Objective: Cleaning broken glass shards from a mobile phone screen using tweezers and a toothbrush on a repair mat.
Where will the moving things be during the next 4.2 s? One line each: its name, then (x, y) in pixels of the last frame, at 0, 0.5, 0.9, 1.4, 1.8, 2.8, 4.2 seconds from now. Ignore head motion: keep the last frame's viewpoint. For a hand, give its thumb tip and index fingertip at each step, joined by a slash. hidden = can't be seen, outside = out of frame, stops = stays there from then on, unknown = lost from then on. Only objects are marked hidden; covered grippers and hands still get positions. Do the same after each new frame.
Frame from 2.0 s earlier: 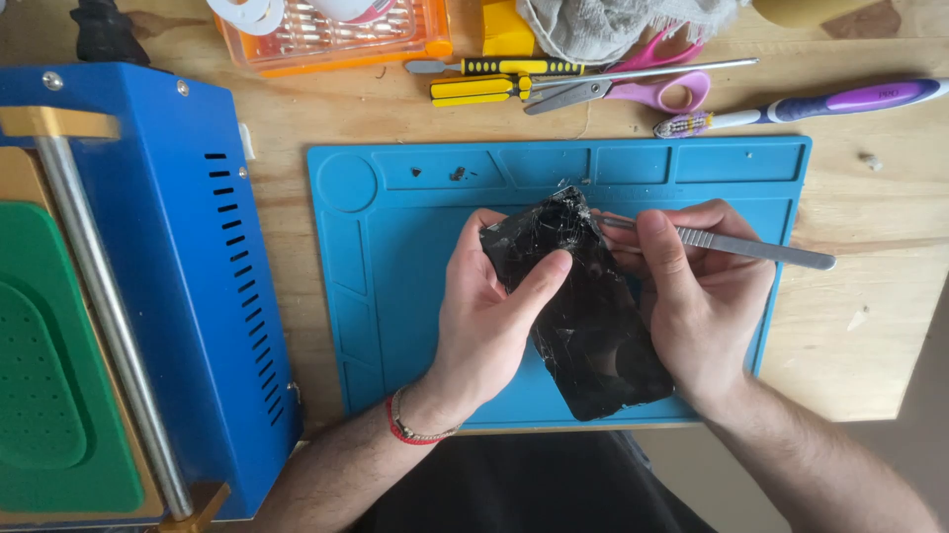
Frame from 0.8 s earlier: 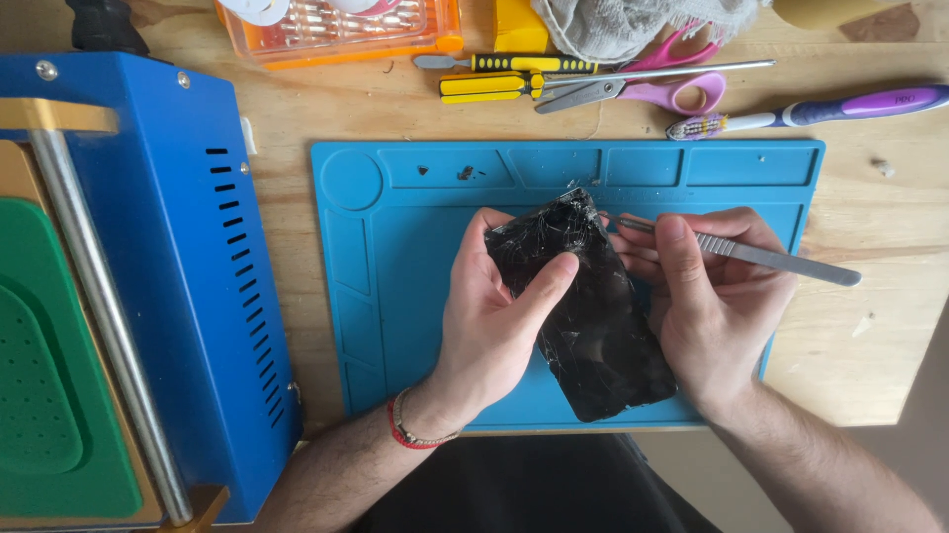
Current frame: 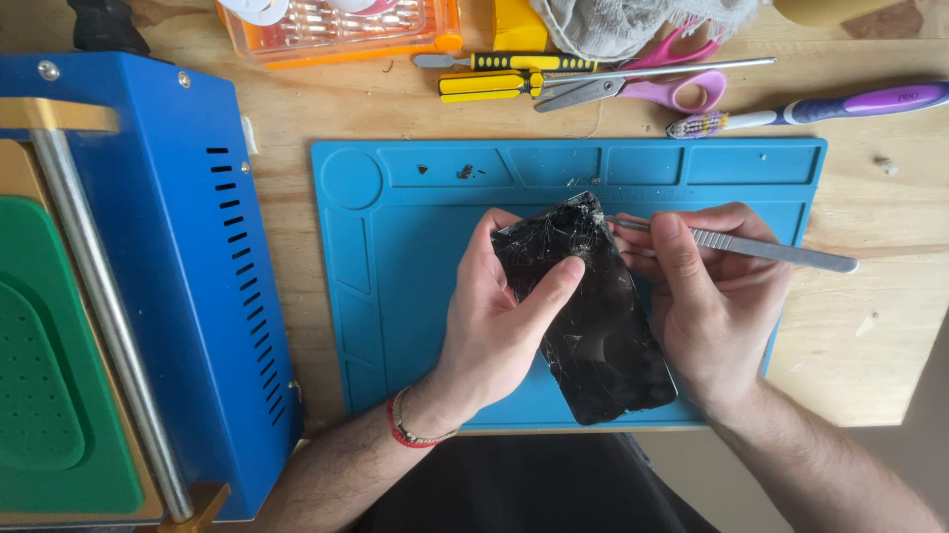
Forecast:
cracked black phone screen: (586, 311) (587, 312) (579, 327) (577, 325) (573, 333) (580, 324) (580, 325)
left hand: (578, 264)/(537, 234) (580, 264)/(539, 233) (578, 261)/(549, 220) (576, 259)/(547, 220) (578, 263)/(551, 230) (582, 263)/(549, 224) (585, 263)/(558, 227)

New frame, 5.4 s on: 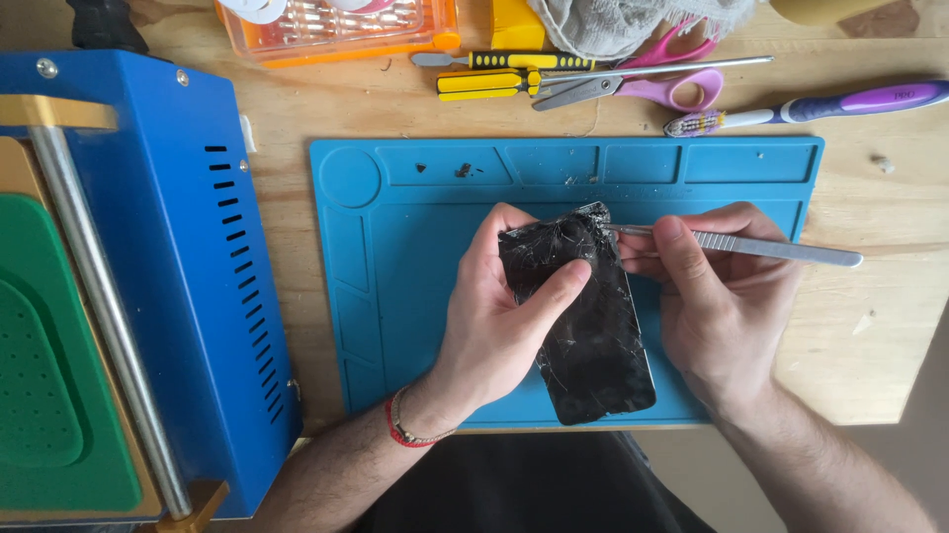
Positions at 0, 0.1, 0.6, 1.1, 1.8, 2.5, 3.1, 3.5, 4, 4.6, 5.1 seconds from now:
cracked black phone screen: (580, 315) (582, 315) (583, 312) (583, 317) (576, 326) (573, 324) (572, 325) (572, 325) (572, 325) (567, 333) (567, 334)
metal scalpel: (731, 243) (732, 244) (729, 243) (730, 243) (731, 252) (732, 274) (727, 273) (726, 273) (696, 317) (769, 253) (758, 257)
right hand: (669, 221)/(673, 233) (666, 221)/(674, 234) (666, 219)/(672, 229) (665, 217)/(672, 228) (665, 224)/(669, 233) (650, 240)/(660, 254) (648, 241)/(657, 252) (647, 241)/(657, 252) (626, 255)/(633, 264) (695, 237)/(702, 236) (676, 246)/(676, 243)

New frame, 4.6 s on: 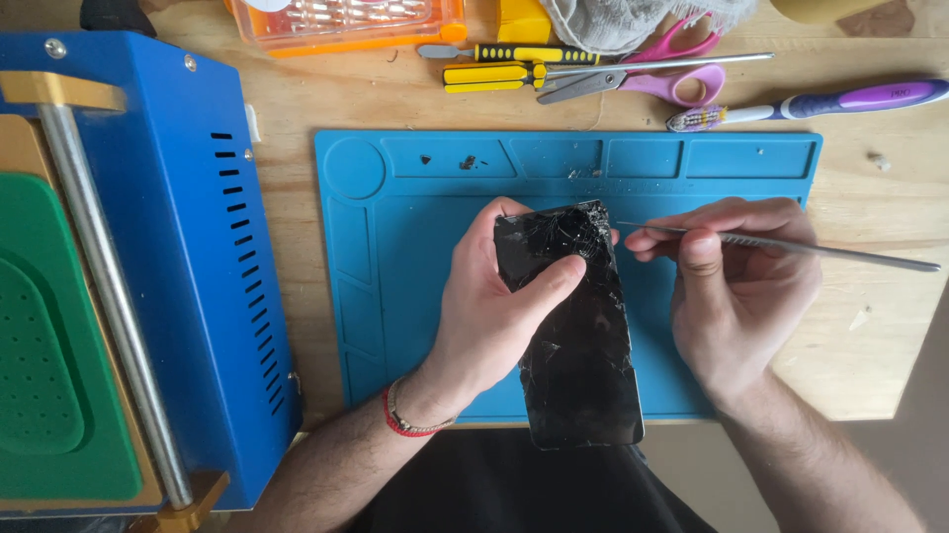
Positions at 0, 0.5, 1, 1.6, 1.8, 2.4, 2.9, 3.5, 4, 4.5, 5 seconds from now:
cracked black phone screen: (571, 324) (570, 326) (573, 321) (574, 318) (577, 318) (575, 324) (575, 327) (574, 328) (571, 329) (550, 328) (542, 329)
metal scalpel: (771, 244) (761, 248) (757, 227) (743, 221) (738, 218) (741, 216) (736, 215) (742, 213) (739, 222) (696, 265) (692, 258)
left hand: (582, 255)/(554, 238) (581, 253)/(553, 236) (584, 253)/(550, 239) (585, 256)/(553, 238) (586, 255)/(553, 237) (585, 256)/(557, 240) (586, 258)/(558, 238) (580, 249)/(552, 236) (578, 250)/(554, 249) (562, 261)/(535, 268) (545, 260)/(460, 286)
right hand: (698, 229)/(704, 229) (680, 237)/(678, 236) (686, 212)/(688, 225) (677, 209)/(679, 222) (675, 211)/(681, 222) (673, 210)/(677, 218) (670, 212)/(675, 224) (672, 205)/(668, 216) (677, 217)/(680, 219) (695, 244)/(669, 242) (805, 99)/(802, 94)

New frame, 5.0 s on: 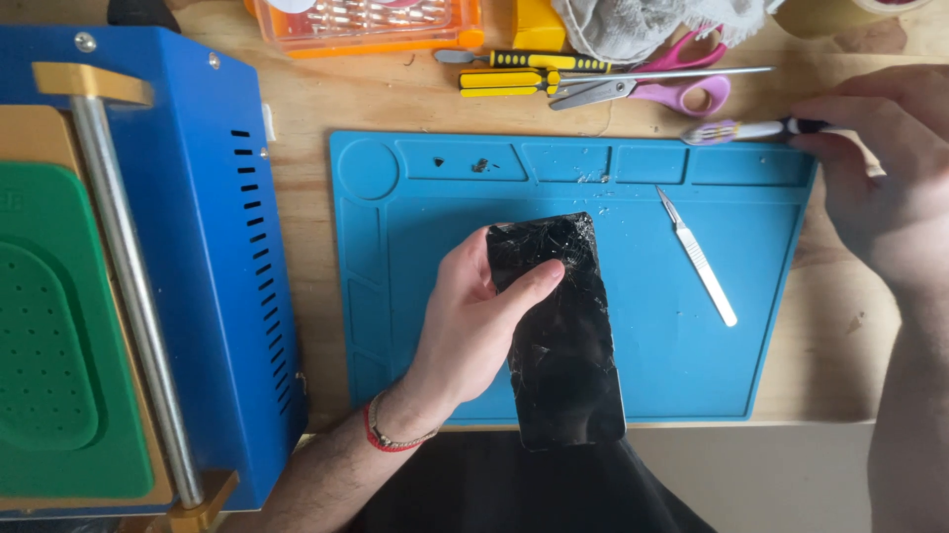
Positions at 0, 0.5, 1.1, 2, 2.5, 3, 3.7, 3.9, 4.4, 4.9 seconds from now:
purple toothbrush: (816, 126) (761, 187) (713, 208) (708, 212) (705, 222) (699, 224) (703, 226) (709, 224) (699, 232) (708, 219)
left hand: (559, 261)/(474, 286) (564, 241)/(543, 272) (565, 241)/(511, 284) (562, 241)/(517, 284) (564, 245)/(520, 284) (565, 244)/(510, 285) (563, 245)/(535, 276) (563, 245)/(518, 283) (564, 246)/(519, 283) (565, 246)/(505, 286)
right hand: (807, 110)/(805, 106) (727, 225)/(720, 161) (687, 219)/(691, 193) (686, 219)/(691, 199) (685, 238)/(686, 209) (680, 244)/(678, 206) (683, 240)/(689, 215) (685, 230)/(696, 210) (680, 247)/(687, 221) (688, 229)/(694, 205)

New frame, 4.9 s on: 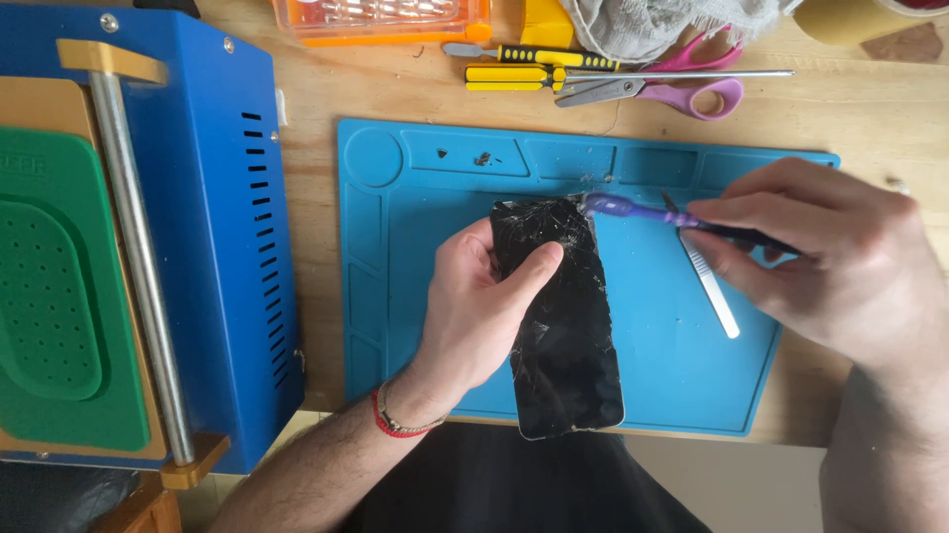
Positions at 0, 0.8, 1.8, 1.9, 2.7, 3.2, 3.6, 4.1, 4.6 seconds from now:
purple toothbrush: (704, 224) (701, 240) (707, 227) (717, 232) (707, 241) (717, 223) (716, 228) (694, 227) (630, 258)
left hand: (561, 244)/(499, 280) (558, 245)/(544, 263) (560, 244)/(486, 276) (561, 245)/(502, 278) (558, 243)/(513, 275) (558, 246)/(512, 277) (557, 245)/(538, 265) (561, 249)/(550, 261) (570, 261)/(577, 255)
right hand: (688, 234)/(694, 210) (685, 252)/(700, 235) (693, 239)/(700, 218) (699, 242)/(711, 223) (693, 250)/(695, 231) (701, 226)/(711, 216) (701, 230)/(711, 220) (677, 233)/(687, 218) (620, 274)/(627, 248)

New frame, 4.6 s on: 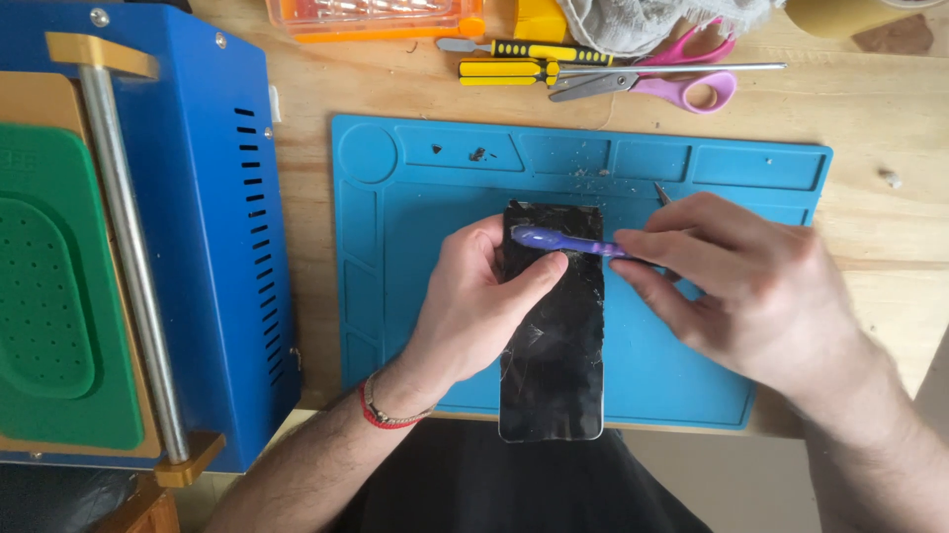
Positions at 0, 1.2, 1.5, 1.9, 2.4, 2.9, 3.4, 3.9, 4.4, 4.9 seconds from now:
purple toothbrush: (627, 252) (733, 241) (735, 244) (711, 211) (704, 221) (684, 228) (702, 242) (688, 221) (688, 236) (707, 248)
left hand: (567, 255)/(574, 249) (565, 258)/(537, 274) (565, 257)/(539, 272) (564, 250)/(519, 271) (561, 248)/(516, 271) (561, 247)/(512, 273) (561, 248)/(529, 269) (565, 252)/(531, 270) (566, 252)/(525, 273) (564, 253)/(552, 262)
right hand: (618, 268)/(624, 241) (737, 212)/(705, 251) (737, 213)/(710, 251) (699, 218)/(696, 184) (692, 231)/(683, 200) (677, 242)/(664, 211) (692, 252)/(681, 223) (682, 233)/(671, 201) (683, 245)/(672, 216) (698, 256)/(688, 228)

